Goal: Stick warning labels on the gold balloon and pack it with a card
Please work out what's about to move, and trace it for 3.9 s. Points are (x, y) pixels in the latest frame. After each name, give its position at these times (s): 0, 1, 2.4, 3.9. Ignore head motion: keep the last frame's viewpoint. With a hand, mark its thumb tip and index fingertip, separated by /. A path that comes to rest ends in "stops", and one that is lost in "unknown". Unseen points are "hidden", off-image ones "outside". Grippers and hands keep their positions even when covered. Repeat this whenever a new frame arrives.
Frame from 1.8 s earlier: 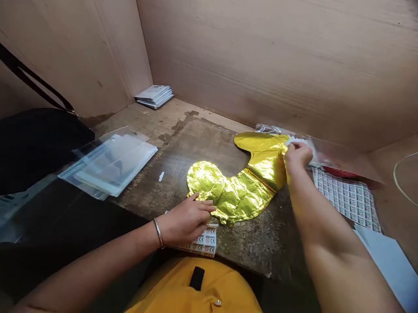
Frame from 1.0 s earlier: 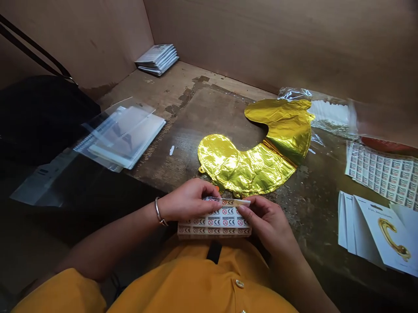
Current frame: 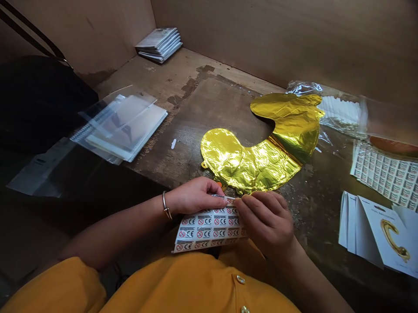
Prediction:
sheet of CE warning labels: (210, 228) (217, 210) stops
left hand: (231, 206)/(223, 206) (211, 195)/(215, 199) (212, 195)/(216, 197) (210, 198)/(207, 200)
right hand: (240, 213)/(232, 207) (230, 175)/(231, 179) (229, 176)/(229, 179) (229, 176)/(232, 182)

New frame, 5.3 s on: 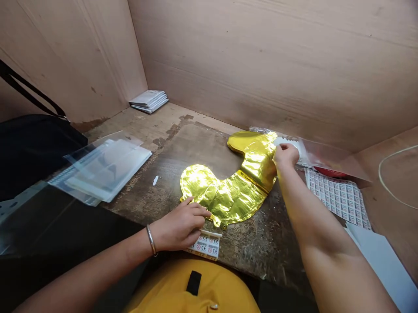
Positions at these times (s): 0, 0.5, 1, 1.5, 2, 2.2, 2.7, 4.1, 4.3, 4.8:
sheet of CE warning labels: (204, 244) (197, 249) (192, 259) (189, 260) (189, 259) (188, 259) (190, 258) (200, 243) (211, 271) (205, 252)
left hand: (200, 230)/(200, 233) (201, 235)/(201, 235) (202, 245)/(201, 243) (202, 244)/(202, 242) (202, 243)/(202, 241) (201, 242)/(202, 240) (202, 242)/(203, 240) (189, 234)/(192, 236) (190, 244)/(191, 251) (188, 239)/(189, 245)
right hand: (277, 141)/(275, 143) (209, 235)/(210, 239) (211, 236)/(208, 229) (208, 242)/(203, 238) (206, 236)/(201, 229) (208, 240)/(201, 234) (210, 237)/(203, 229) (223, 221)/(222, 222) (214, 208)/(215, 212) (207, 208)/(207, 212)

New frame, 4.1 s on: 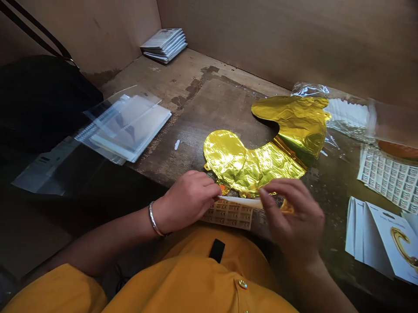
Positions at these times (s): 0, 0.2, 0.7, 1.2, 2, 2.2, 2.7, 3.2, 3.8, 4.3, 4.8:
sheet of CE warning labels: (229, 212) (240, 239) (230, 220) (229, 220) (230, 219) (230, 221) (228, 219) (230, 221) (231, 220) (231, 218) (231, 216)
gold foil letter balloon: (253, 168) (253, 168) (253, 168) (253, 168) (253, 168) (253, 168) (253, 168) (257, 160) (256, 159) (253, 159) (307, 121)
left hand: (217, 202)/(219, 204) (217, 211)/(218, 218) (213, 205)/(213, 211) (213, 206)/(214, 210) (214, 205)/(215, 209) (213, 206)/(213, 210) (207, 206)/(207, 209) (212, 207)/(211, 208) (215, 207)/(215, 206) (219, 203)/(219, 202) (216, 201)/(217, 203)
right hand: (258, 194)/(258, 195) (246, 179)/(246, 183) (234, 179)/(234, 182) (232, 179)/(232, 183) (236, 168)/(243, 169) (241, 177)/(234, 174) (234, 185)/(228, 185) (233, 176)/(231, 172) (241, 158)/(248, 176) (240, 182)/(247, 157) (329, 105)/(326, 112)

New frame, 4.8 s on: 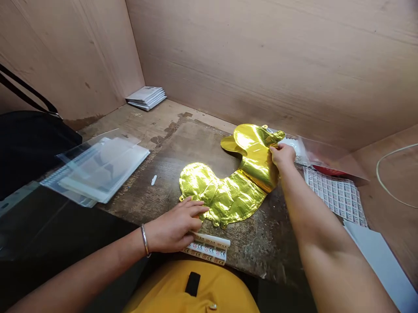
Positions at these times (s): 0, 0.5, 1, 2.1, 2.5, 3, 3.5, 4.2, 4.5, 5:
sheet of CE warning labels: (206, 249) (202, 246) (204, 256) (199, 255) (196, 255) (196, 255) (194, 258) (195, 255) stops
left hand: (192, 234)/(192, 237) (194, 235)/(195, 237) (200, 239)/(198, 235) (200, 235)/(203, 241) (200, 234)/(203, 241) (201, 232)/(200, 245) (202, 232)/(200, 245) (203, 231)/(198, 245) stops
right hand: (269, 144)/(269, 148) (211, 242)/(209, 232) (219, 237)/(219, 226) (207, 238)/(203, 233) (209, 240)/(202, 240) (211, 239)/(206, 234) (209, 247)/(201, 241) (211, 241)/(205, 236) (210, 241)/(205, 240) (209, 236)/(203, 231)

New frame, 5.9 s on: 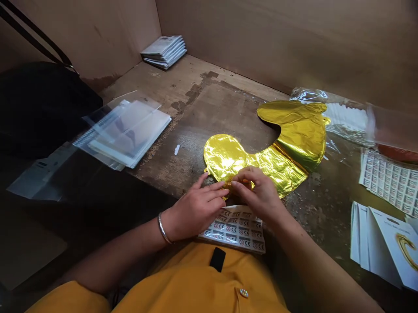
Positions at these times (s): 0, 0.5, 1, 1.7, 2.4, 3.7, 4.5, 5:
sheet of CE warning labels: (233, 230) (232, 229) (232, 229) (231, 231) (226, 232) (235, 233) (242, 241) (232, 241)
gold foil letter balloon: (256, 163) (256, 163) (256, 163) (256, 163) (256, 163) (256, 150) (301, 129) (301, 129)
left hand: (222, 207)/(224, 208) (219, 205)/(223, 207) (218, 205)/(224, 207) (219, 206)/(223, 207) (213, 210)/(215, 210) (223, 206)/(221, 209) (236, 213)/(230, 210) (235, 216)/(228, 218)
right hand: (235, 180)/(234, 183) (232, 180)/(232, 184) (231, 181)/(230, 185) (226, 181)/(232, 178) (232, 195)/(223, 189) (275, 150)/(276, 157) (262, 217)/(258, 212) (242, 213)/(238, 206)

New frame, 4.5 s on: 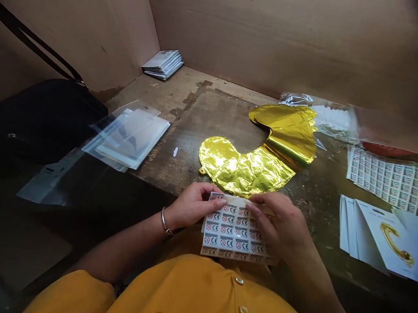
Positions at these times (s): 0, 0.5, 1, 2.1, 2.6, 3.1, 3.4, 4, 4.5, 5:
sheet of CE warning labels: (234, 230) (225, 229) (220, 228) (220, 227) (232, 223) (228, 217) (228, 216) (227, 216) (230, 216) (228, 221)
left hand: (227, 205)/(223, 203) (227, 207)/(222, 210) (227, 207)/(222, 210) (224, 206)/(222, 212) (222, 205)/(222, 206) (213, 205)/(220, 199) (213, 204)/(219, 199) (212, 205)/(219, 200) (213, 203)/(220, 198) (210, 208)/(213, 208)
right hand: (251, 208)/(249, 204) (232, 204)/(229, 198) (231, 205)/(225, 204) (230, 209)/(225, 203) (245, 194)/(244, 193) (228, 179)/(229, 184) (225, 180)/(226, 184) (224, 181)/(224, 184) (234, 167)/(236, 169) (224, 191)/(216, 186)

